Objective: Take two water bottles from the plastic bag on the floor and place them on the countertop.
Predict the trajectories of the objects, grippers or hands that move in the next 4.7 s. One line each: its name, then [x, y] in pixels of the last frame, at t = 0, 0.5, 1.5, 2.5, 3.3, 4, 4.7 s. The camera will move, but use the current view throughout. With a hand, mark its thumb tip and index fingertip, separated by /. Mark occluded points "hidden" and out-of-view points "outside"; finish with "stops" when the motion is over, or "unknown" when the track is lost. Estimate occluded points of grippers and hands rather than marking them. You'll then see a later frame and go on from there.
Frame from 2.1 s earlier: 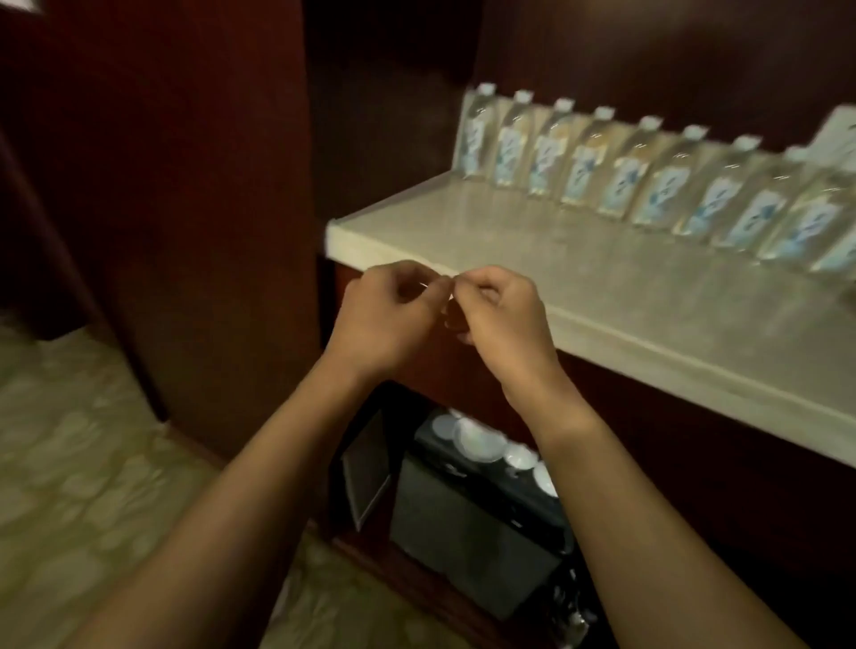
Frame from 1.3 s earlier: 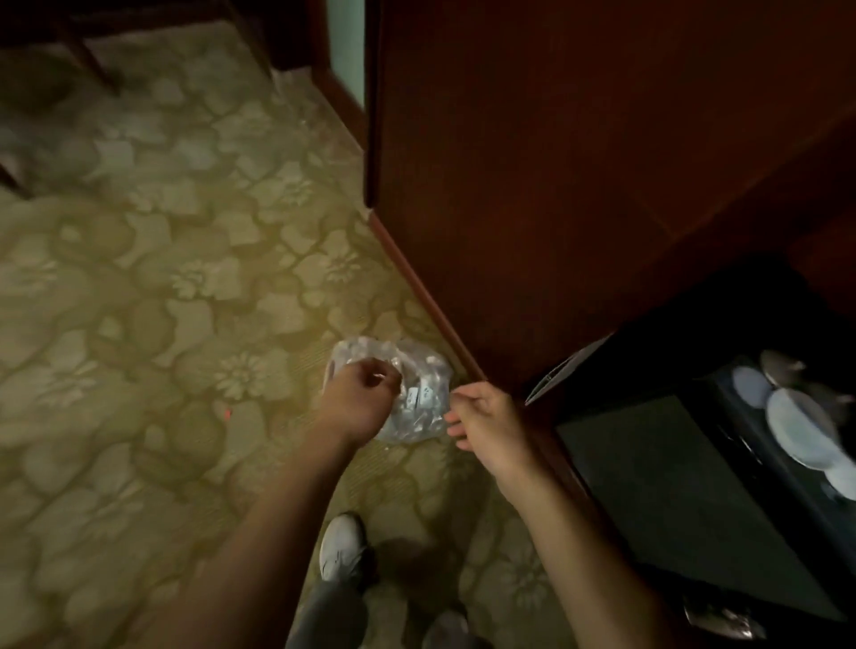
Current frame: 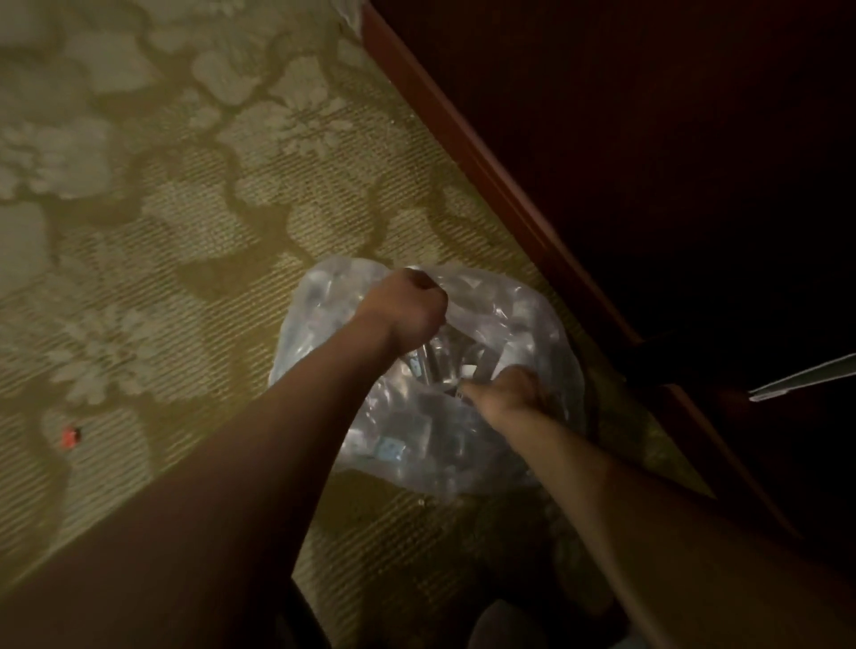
clear water bottle with white cap: hidden [453, 390] [439, 348] hidden hidden hidden hidden
left hand: [433, 298]/[449, 315] [454, 328]/[441, 348] [417, 328]/[411, 352] unknown
right hand: [450, 376]/[500, 388] [435, 356]/[439, 371] [423, 333]/[431, 350] unknown

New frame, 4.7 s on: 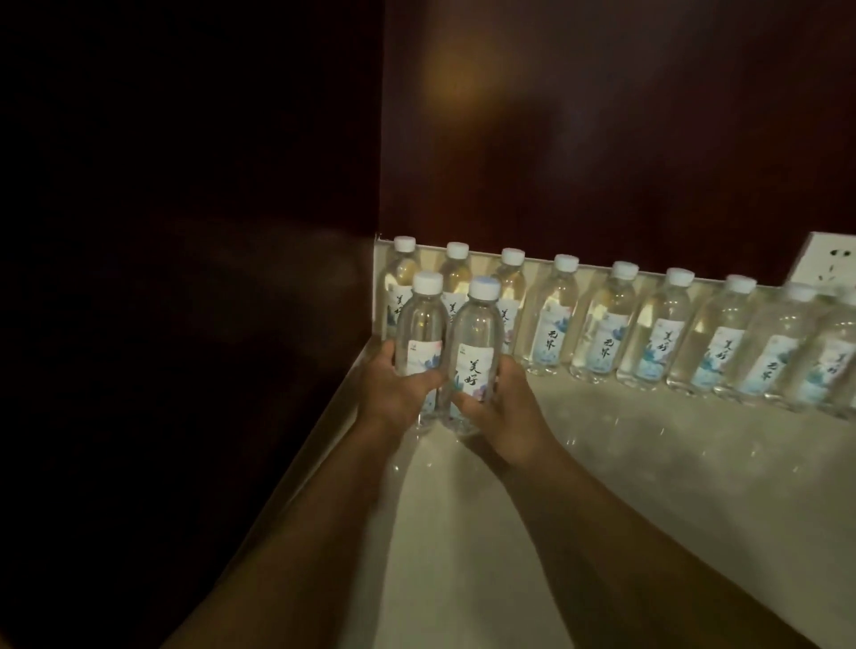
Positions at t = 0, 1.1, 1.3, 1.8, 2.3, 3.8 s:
clear water bottle with white cap: [421, 351] [423, 316] stops
clear water bottle with white cap: [475, 356] [473, 317] stops
left hand: [449, 375]/[425, 348] [438, 345]/[403, 321] [438, 345]/[404, 328] [440, 344]/[407, 326] [438, 354]/[406, 330] [438, 352]/[402, 328]
right hand: [439, 388]/[463, 361] [456, 353]/[479, 336] [457, 356]/[477, 346] [454, 357]/[480, 346] [463, 358]/[483, 353] [459, 357]/[481, 361]

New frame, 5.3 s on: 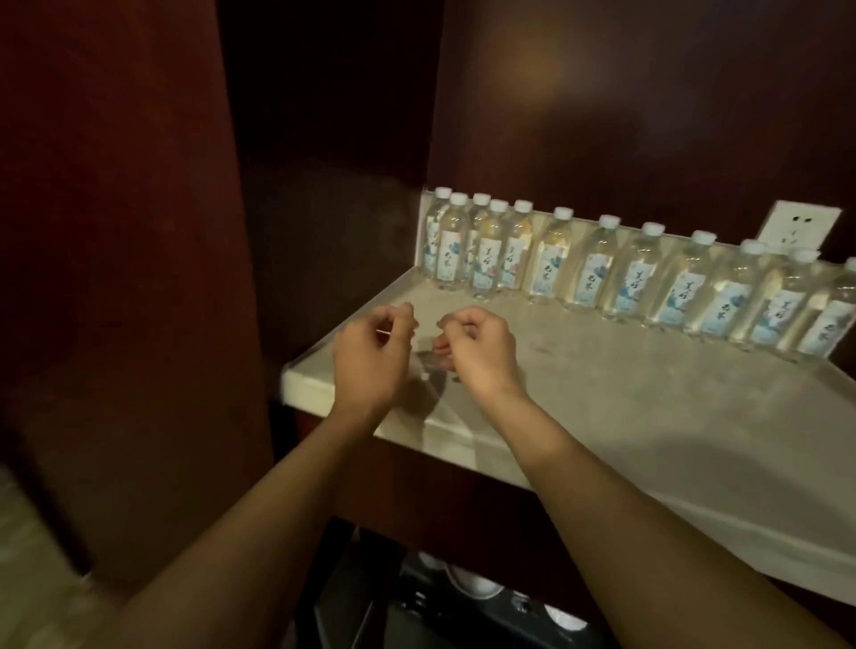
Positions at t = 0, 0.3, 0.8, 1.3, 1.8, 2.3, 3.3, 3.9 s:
left hand: [404, 304]/[418, 328] [234, 390]/[261, 439] outside outside outside outside outside outside
right hand: [448, 322]/[436, 328] [277, 403]/[266, 422] outside outside outside outside outside outside

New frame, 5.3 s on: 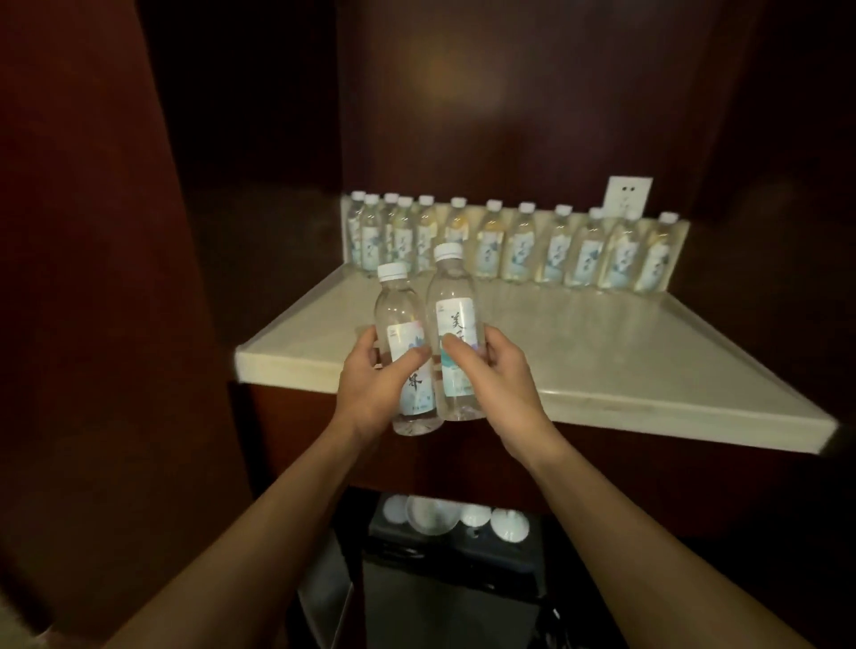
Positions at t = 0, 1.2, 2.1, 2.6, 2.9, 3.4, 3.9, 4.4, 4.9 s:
clear water bottle with white cap: [407, 349] [440, 255] [435, 249] stops
clear water bottle with white cap: [456, 332] [469, 257] [462, 250] [466, 249] stops
left hand: [425, 354]/[412, 333] [450, 262]/[440, 245] [446, 272]/[421, 261] stops
right hand: [443, 338]/[445, 330] [454, 269]/[464, 259] [447, 274]/[467, 270] [453, 274]/[470, 270] stops

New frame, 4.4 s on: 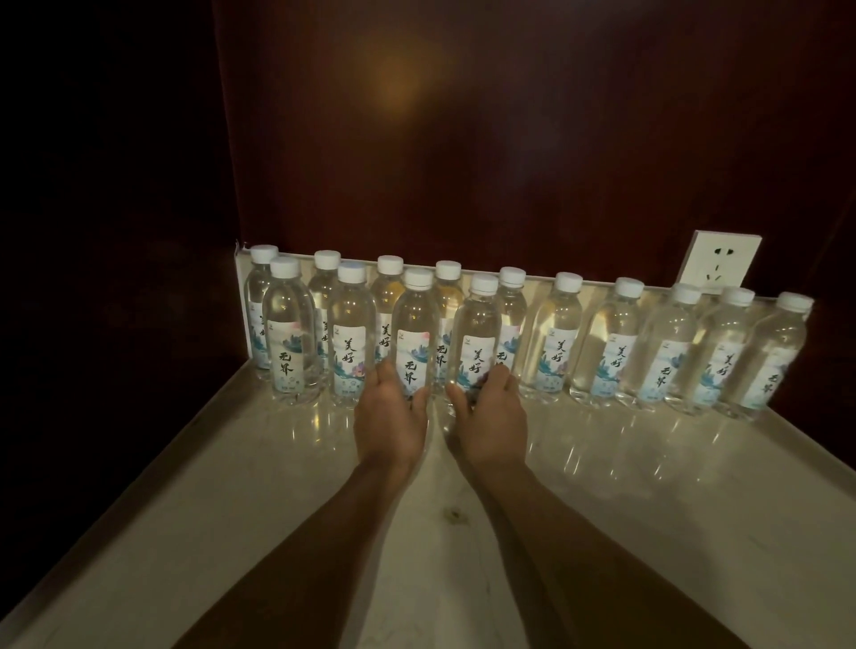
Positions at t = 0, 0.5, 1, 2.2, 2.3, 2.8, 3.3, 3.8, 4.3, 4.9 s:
left hand: [424, 384]/[397, 361] [429, 384]/[394, 362] [404, 400]/[396, 403] unknown
right hand: [454, 383]/[478, 382] [448, 391]/[478, 382] [453, 431]/[489, 415] outside unknown

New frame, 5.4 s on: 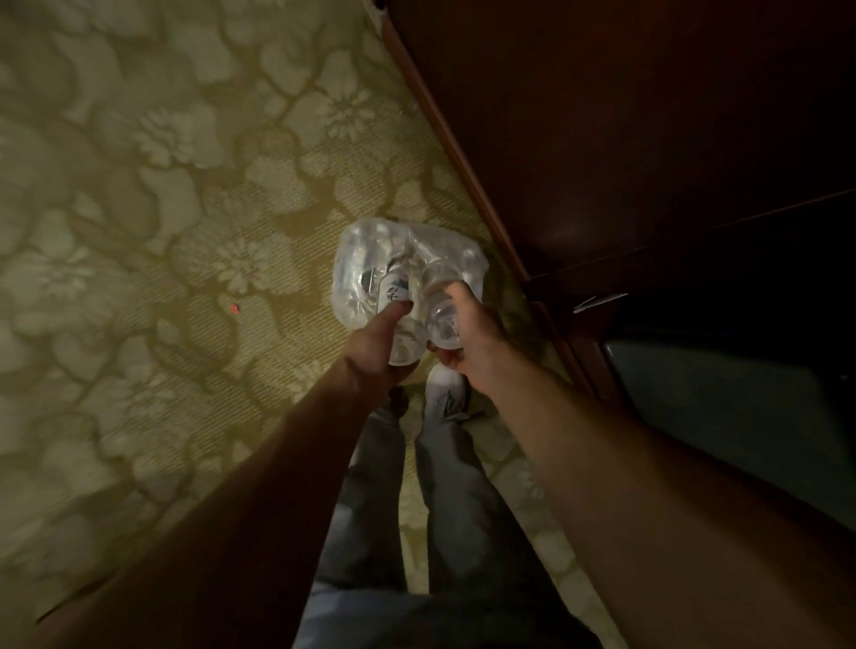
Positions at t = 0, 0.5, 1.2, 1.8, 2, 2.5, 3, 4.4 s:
clear water bottle with white cap: [400, 312] [396, 358] hidden hidden hidden hidden hidden hidden
clear water bottle with white cap: [445, 305] [484, 292] hidden hidden hidden hidden hidden hidden
left hand: [412, 303]/[421, 320] [418, 325]/[433, 325] unknown
right hand: [434, 281]/[427, 310] [422, 317]/[432, 308] unknown

